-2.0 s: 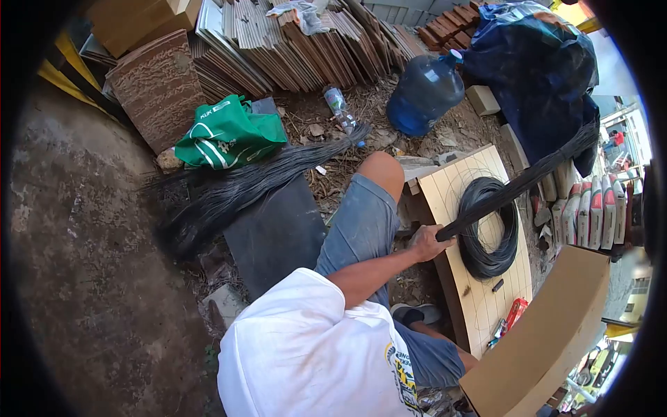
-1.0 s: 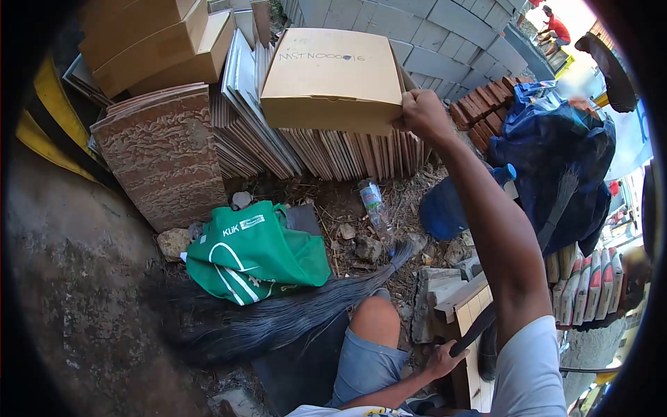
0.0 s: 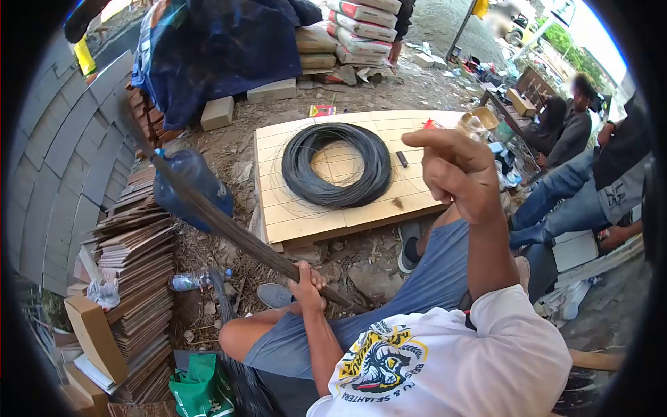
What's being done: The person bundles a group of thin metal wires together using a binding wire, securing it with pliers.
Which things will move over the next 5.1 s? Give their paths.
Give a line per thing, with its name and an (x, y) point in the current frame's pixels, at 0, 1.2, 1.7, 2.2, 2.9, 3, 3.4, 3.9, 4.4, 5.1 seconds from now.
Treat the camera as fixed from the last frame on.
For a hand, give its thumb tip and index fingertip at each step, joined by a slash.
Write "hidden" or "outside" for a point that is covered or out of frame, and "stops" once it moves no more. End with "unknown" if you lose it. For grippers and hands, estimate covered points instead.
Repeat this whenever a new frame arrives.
long tied bundle of dark wires: (224, 224) (290, 189) (269, 205) (306, 149) (448, 146) (456, 149) (467, 153) (464, 144) (475, 140) (480, 137)
beige cap: (520, 273) (505, 305) (501, 318) (539, 274) hidden hidden hidden hidden hidden hidden
left hand: (302, 262)/(305, 268) (324, 238)/(333, 244) (314, 244)/(324, 249) (374, 239)/(372, 248) (417, 266)/(410, 266) (427, 270)/(419, 269) (406, 257)/(418, 244) (418, 264)/(408, 258) (409, 255)/(395, 241) (391, 240)/(382, 245)
right hand: (440, 171)/(417, 144) (519, 308)/(521, 304) (506, 297)/(516, 292) (359, 160)/(368, 127) (470, 59)/(464, 80) (475, 52)/(464, 67) (502, 26)/(500, 40) (500, 17)/(499, 30) (527, 27)/(524, 39) (537, 33)/(535, 44)

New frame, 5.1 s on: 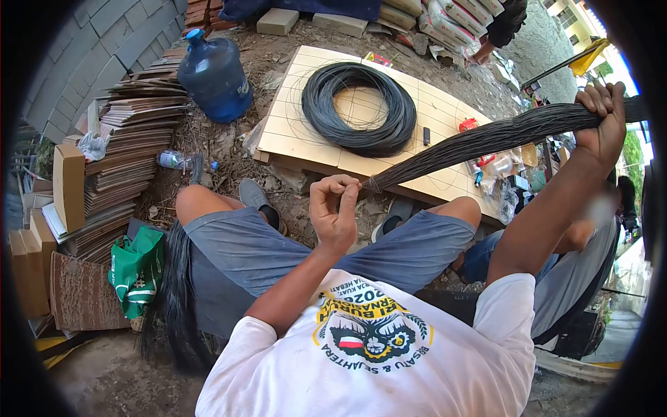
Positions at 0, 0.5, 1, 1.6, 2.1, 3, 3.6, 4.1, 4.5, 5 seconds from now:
long tied bundle of dark wires: (505, 132) (479, 133) (469, 134) (461, 134) (461, 122) (482, 145) (483, 135) (480, 143) (492, 138) (507, 163)
left hand: (361, 191)/(350, 190) (325, 187)/(325, 187) (319, 193)/(320, 197) (323, 206)/(319, 202) (320, 198)/(315, 196) (331, 216)/(361, 253) (348, 254)/(361, 245) (311, 254)/(365, 248) (380, 252)/(383, 240) (352, 300)/(369, 303)
right hand: (614, 83)/(609, 93) (608, 67)/(603, 82) unknown

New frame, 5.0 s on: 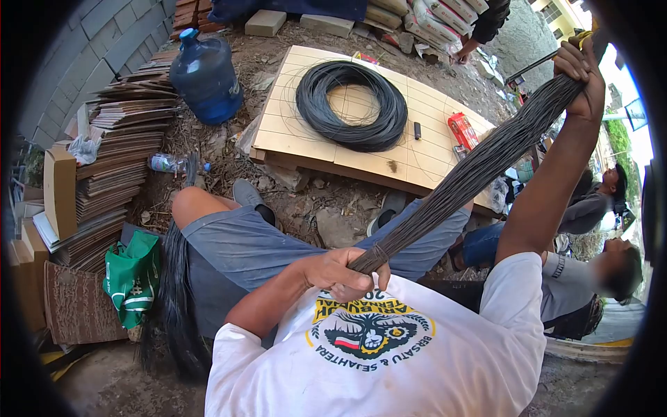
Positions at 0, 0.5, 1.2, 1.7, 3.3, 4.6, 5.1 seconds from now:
long tied bundle of dark wires: (505, 144) (544, 122) (492, 86) (487, 101) (518, 149) hidden (466, 162)
left hand: (368, 285)/(382, 288) (399, 302)/(411, 283) (389, 174)/(378, 128) (424, 158)/(417, 155) (437, 192)/(426, 181) unknown

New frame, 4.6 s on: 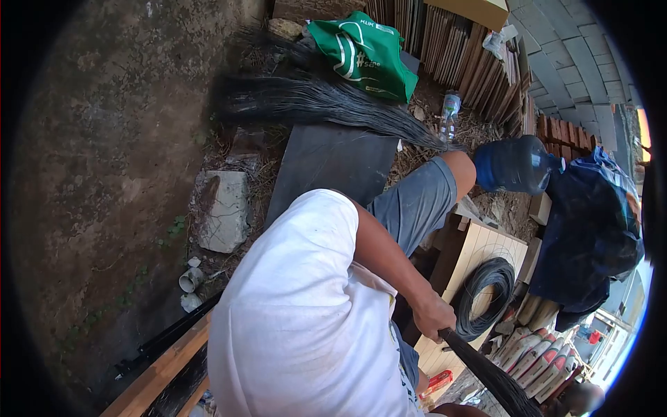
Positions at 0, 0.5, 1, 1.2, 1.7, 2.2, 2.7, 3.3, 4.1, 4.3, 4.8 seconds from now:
long tied bundle of dark wires: hidden (494, 404) (495, 405) (504, 395) (555, 241) (555, 77) (521, 60) (536, 80) (562, 206) (580, 283) (567, 298)

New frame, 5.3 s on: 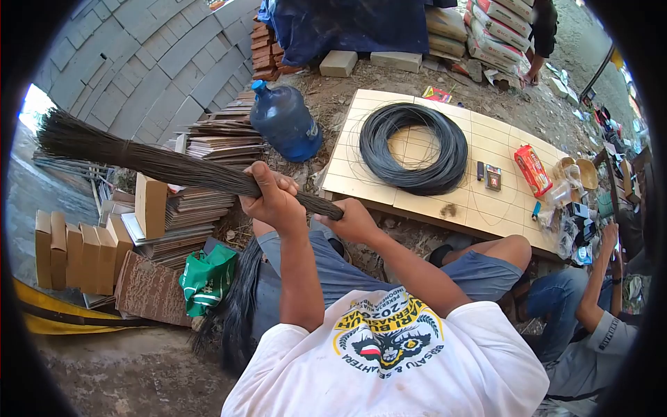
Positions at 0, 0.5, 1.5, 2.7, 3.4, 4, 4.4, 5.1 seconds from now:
long tied bundle of dark wires: (219, 178) (220, 179) (281, 182) (339, 156) (275, 162) (242, 205) (271, 239) (276, 275)
left hand: (258, 163)/(268, 174) (241, 185)/(257, 183) (265, 171)/(284, 184) (380, 185)/(379, 182) (168, 54)/(201, 58) (21, 204)/(21, 221) (31, 249)/(43, 256) (99, 290)/(111, 294)
right hand: (318, 219)/(331, 222) (349, 240)/(366, 232) (365, 272)/(355, 246) (259, 51)/(262, 41) (336, 261)/(336, 220) (375, 224)/(382, 217) (388, 227)/(400, 222) (382, 247)/(392, 234)

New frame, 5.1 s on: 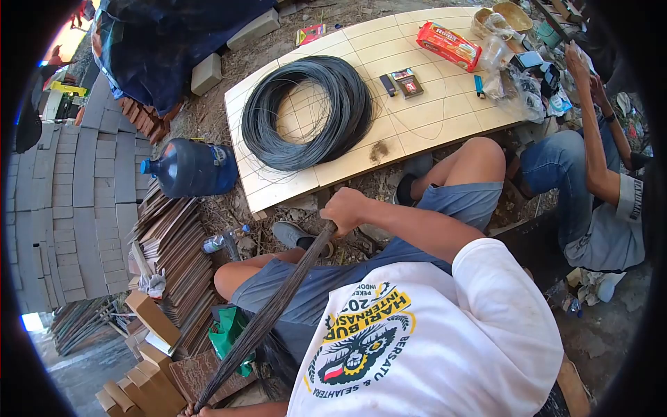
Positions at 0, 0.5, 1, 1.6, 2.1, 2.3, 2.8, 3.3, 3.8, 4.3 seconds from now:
long tied bundle of dark wires: (261, 325) (275, 318) (279, 317) (280, 315) (279, 317) (278, 319) (281, 312) (286, 311) (286, 311) (283, 317)
left hand: outside/(178, 414) (190, 400)/(201, 400) (189, 402)/(199, 403) (194, 405)/(204, 406) (195, 405)/(205, 406) (196, 405)/(206, 406) (203, 401)/(213, 402) (205, 399)/(215, 400) (201, 400)/(211, 401) (197, 399)/(208, 400)
right hand: (333, 235)/(334, 215) (362, 223)/(358, 216) (349, 206)/(357, 210) (358, 211)/(355, 207) (355, 222)/(351, 217) (356, 221)/(353, 217) (361, 212)/(356, 210) (364, 212)/(364, 210) (361, 214)/(361, 209) (360, 222)/(357, 217)

